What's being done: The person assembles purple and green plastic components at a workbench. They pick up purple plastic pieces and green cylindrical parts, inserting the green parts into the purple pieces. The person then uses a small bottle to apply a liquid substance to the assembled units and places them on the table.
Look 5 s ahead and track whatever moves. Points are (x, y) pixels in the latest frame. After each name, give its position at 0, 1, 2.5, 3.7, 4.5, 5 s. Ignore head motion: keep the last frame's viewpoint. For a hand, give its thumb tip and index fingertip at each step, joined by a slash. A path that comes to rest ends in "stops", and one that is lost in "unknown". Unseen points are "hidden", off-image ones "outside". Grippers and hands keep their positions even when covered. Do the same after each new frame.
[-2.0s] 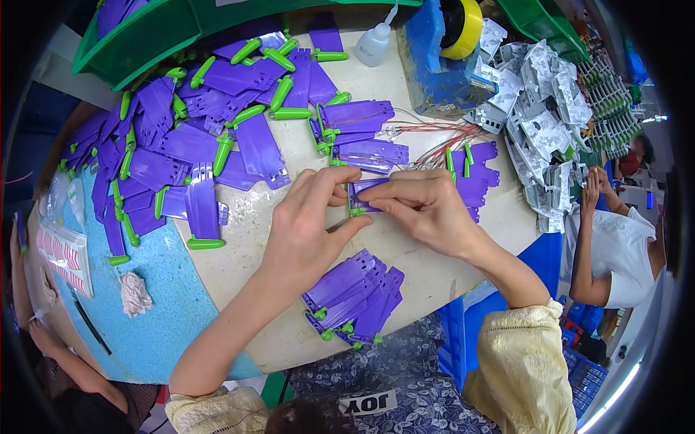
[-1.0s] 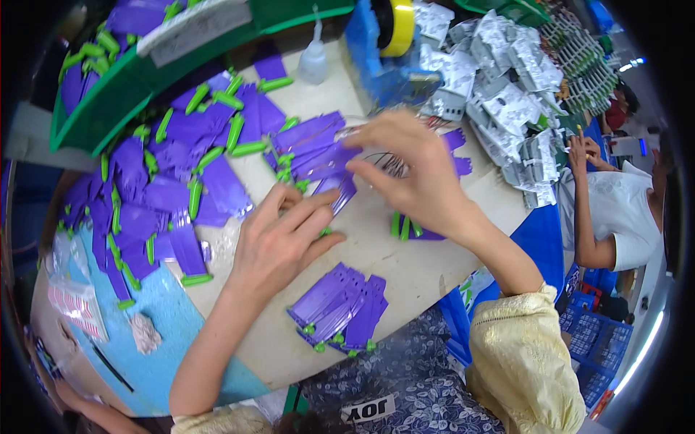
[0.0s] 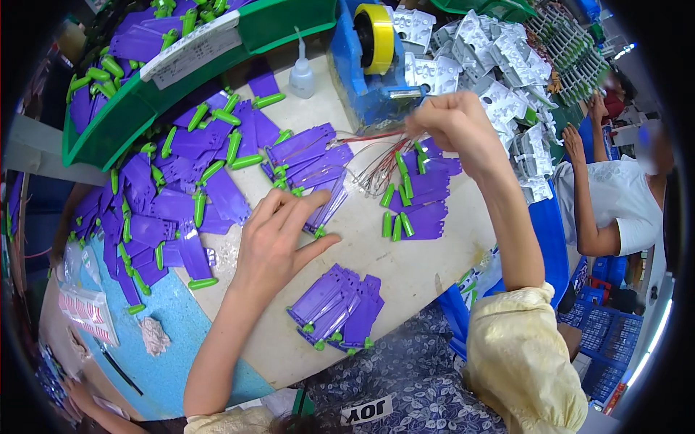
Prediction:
purple wing with green tip: (328, 202) (324, 202) (294, 181) stops
purple wing with green tip: (315, 294) (315, 294) (333, 219) (336, 205) (336, 206) (330, 211)
left hand: (331, 241)/(322, 196) (325, 219)/(314, 189) (331, 242)/(313, 202) (336, 247)/(322, 231) (336, 242)/(329, 190) (331, 240)/(323, 198)
right hand: (404, 130)/(405, 141) (354, 146)/(353, 138) (344, 232)/(337, 228) (357, 185)/(357, 172) (359, 222)/(348, 217) (344, 200)/(348, 196)

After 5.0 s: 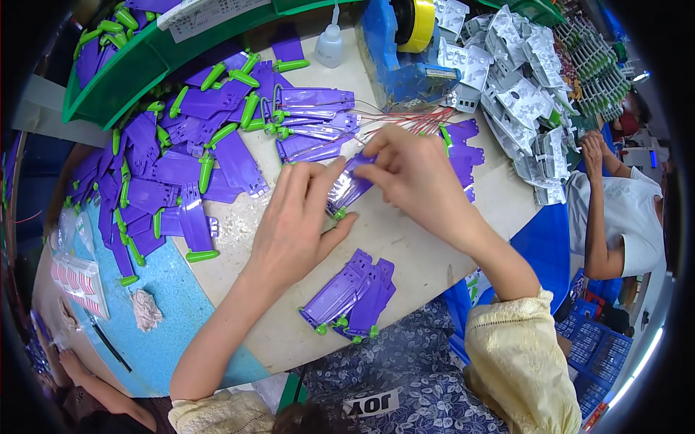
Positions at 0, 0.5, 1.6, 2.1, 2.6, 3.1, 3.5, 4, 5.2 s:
purple wing with green tip: (350, 184) (310, 170) (310, 170) (310, 170) (310, 170) (310, 170) (310, 170) (310, 170) hidden
purple wing with green tip: (336, 289) (343, 286) (352, 194) (355, 183) (357, 182) (357, 181) (354, 185) (354, 175) (335, 185)
bunch of wired purple wings: (314, 119) (314, 119) (314, 119) (314, 119) (314, 119) (314, 119) (314, 119) (314, 119) (322, 147)
left hand: (344, 217)/(340, 171) (321, 311)/(330, 292) (354, 228)/(338, 199) (349, 223)/(329, 205) (357, 229)/(337, 219) (357, 232)/(329, 226) (360, 222)/(352, 176) (333, 211)/(343, 174) (307, 202)/(302, 189)
right hand: (362, 176)/(367, 172) (378, 133)/(374, 127) (359, 215)/(353, 212) (355, 219)/(345, 214) (371, 166)/(378, 155) (436, 79)/(437, 99) (369, 213)/(356, 200) (383, 131)/(379, 123) (373, 136)/(373, 133)

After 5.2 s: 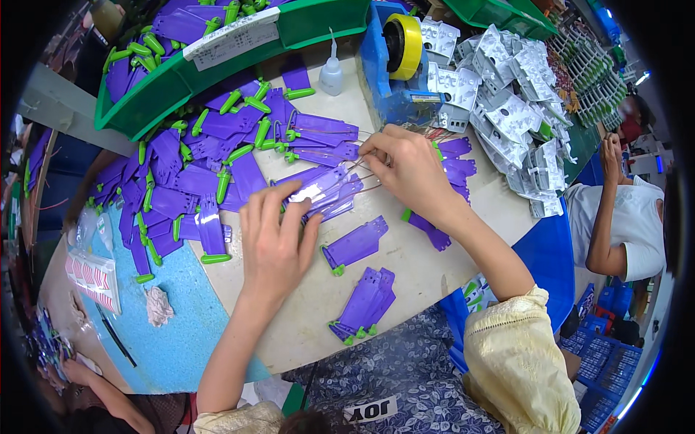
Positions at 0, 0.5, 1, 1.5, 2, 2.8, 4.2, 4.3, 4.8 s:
purple wing with green tip: (354, 243) (354, 243) (354, 243) (346, 232) (347, 224) (356, 205) (330, 222) (330, 221) (328, 204)
left hand: (310, 216)/(305, 204) (322, 191)/(322, 143) (325, 189)/(324, 156) (341, 258)/(340, 229) (347, 248)/(334, 209) (351, 247)/(339, 235) (352, 241)/(336, 200) (350, 241)/(336, 202) (353, 315)/(352, 291)
right hand: (369, 157)/(369, 155) (364, 161)/(357, 158) (360, 166)/(362, 160) (394, 231)/(397, 221) (357, 242)/(349, 239) (425, 95)/(430, 96) (346, 228)/(354, 227) (345, 228)/(354, 228) (362, 152)/(369, 153)

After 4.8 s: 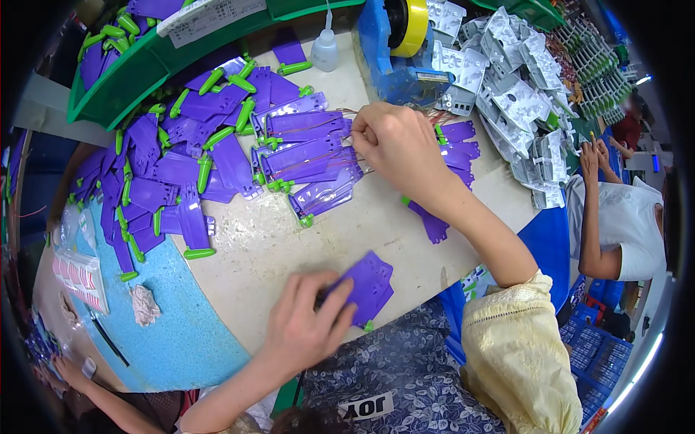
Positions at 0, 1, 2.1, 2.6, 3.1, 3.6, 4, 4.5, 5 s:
purple wing with green tip: (353, 280) (350, 217) (346, 202) (353, 197) (351, 203) (348, 200) (333, 206) (326, 190) (326, 190)
purple wing with green tip: hidden (349, 304) (349, 304) (349, 304) (349, 304) (349, 304) (349, 304) (350, 276) (341, 231)
left hand: (349, 309)/(348, 283) (337, 250)/(338, 236) (348, 241)/(333, 224) (348, 245)/(324, 234) (349, 238)/(351, 184) (344, 235)/(344, 198) (333, 224)/(323, 196) (333, 285)/(331, 264) (344, 251)/(335, 216)
right hand: (360, 132)/(367, 134) (441, 268)/(433, 265) (363, 196)/(364, 192) (434, 55)/(436, 79) (384, 205)/(381, 206) (377, 185)/(379, 178) (351, 179)/(357, 179) (365, 95)/(364, 85) (353, 236)/(353, 226)

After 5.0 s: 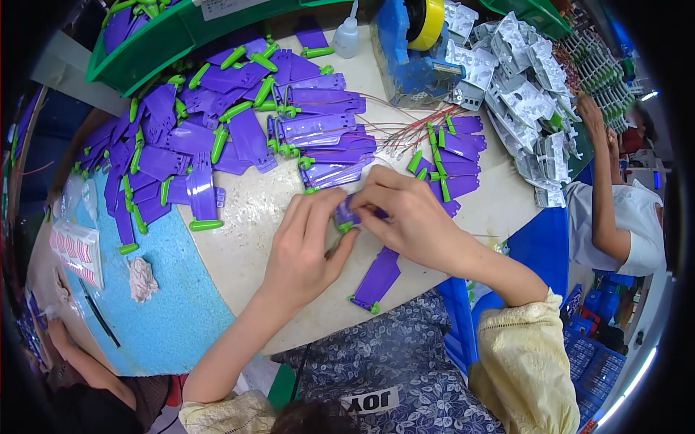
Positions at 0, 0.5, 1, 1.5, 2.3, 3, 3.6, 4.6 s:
purple wing with green tip: (349, 213) (354, 205) (361, 204) (362, 201) (368, 186) (368, 183) (340, 205) (354, 166)
purple wing with green tip: (377, 279) (377, 279) (377, 279) (377, 279) (377, 279) (377, 279) (377, 279) (365, 207)
left hand: (351, 233)/(345, 195) (353, 230)/(344, 197) (358, 230)/(346, 199) (358, 228)/(347, 201) (360, 231)/(343, 219) (361, 225)/(364, 177) (359, 226)/(345, 178) (354, 239)/(351, 210)
right hand: (361, 218)/(362, 208) (363, 223)/(354, 217) (368, 220)/(355, 215) (374, 218)/(365, 215) (440, 52)/(435, 63) (376, 213)/(360, 199) (356, 212)/(363, 213) (411, 160)/(413, 147)

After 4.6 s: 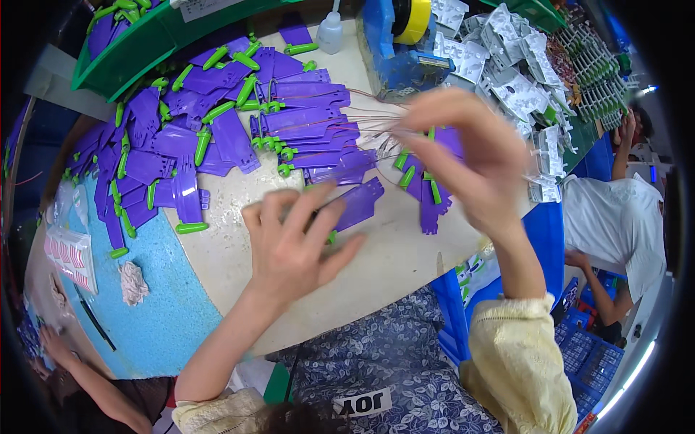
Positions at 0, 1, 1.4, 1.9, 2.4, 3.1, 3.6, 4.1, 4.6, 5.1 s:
small glue bottle: (330, 34) (330, 34) (330, 34) (330, 34) (330, 34) (330, 34) (330, 34) (330, 34) (330, 34) (342, 43)
purple wing with green tip: (354, 205) (349, 209) (345, 206) (356, 193) (357, 187) (352, 188) (351, 190) (349, 188) (327, 204) hidden
bunch of wired purple wings: (309, 125) (309, 125) (309, 125) (309, 125) (309, 125) (309, 125) (309, 125) (309, 125) (309, 125) (335, 168)
left hand: (344, 239)/(340, 209) (345, 233)/(331, 197) (347, 233)/(332, 201) (349, 236)/(330, 223) (349, 233)/(341, 212) (347, 231)/(339, 216) (348, 229)/(331, 221) (345, 226)/(350, 196) (343, 225)/(330, 183) (381, 211)/(321, 145)
right hand: (400, 157)/(402, 143) (355, 225)/(348, 216) (355, 223)/(344, 218) (388, 141)/(394, 127) (433, 86)/(437, 107) (359, 210)/(345, 200) (356, 204)/(350, 203) (389, 163)/(396, 138) (342, 211)/(349, 211) (331, 48)/(346, 29)

